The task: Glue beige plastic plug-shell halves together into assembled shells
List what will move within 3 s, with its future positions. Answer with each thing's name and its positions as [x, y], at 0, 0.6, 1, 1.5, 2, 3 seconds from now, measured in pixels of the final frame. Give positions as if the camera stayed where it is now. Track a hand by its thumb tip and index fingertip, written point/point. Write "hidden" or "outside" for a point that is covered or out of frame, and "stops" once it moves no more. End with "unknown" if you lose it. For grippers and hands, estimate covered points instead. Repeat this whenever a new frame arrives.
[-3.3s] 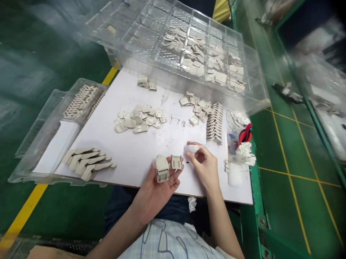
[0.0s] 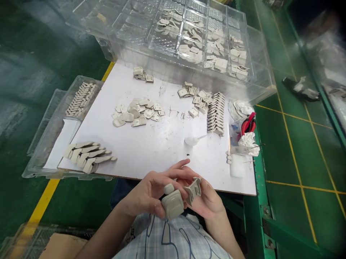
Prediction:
large beige plug-shell half: [172, 203] [165, 162] [166, 162] [167, 162] [180, 157] [170, 164]
small beige plug-shell half: [194, 191] [187, 166] [180, 166] [176, 168] [176, 170] [171, 177]
left hand: [181, 211]/[187, 202] [164, 163]/[168, 154] [168, 166]/[169, 155] [174, 169]/[169, 155] [174, 173]/[179, 167] [168, 171]/[172, 172]
right hand: [201, 178]/[182, 181] [186, 173]/[188, 159] [179, 175]/[182, 161] [176, 174]/[178, 161] [178, 171]/[180, 159] [171, 179]/[175, 165]

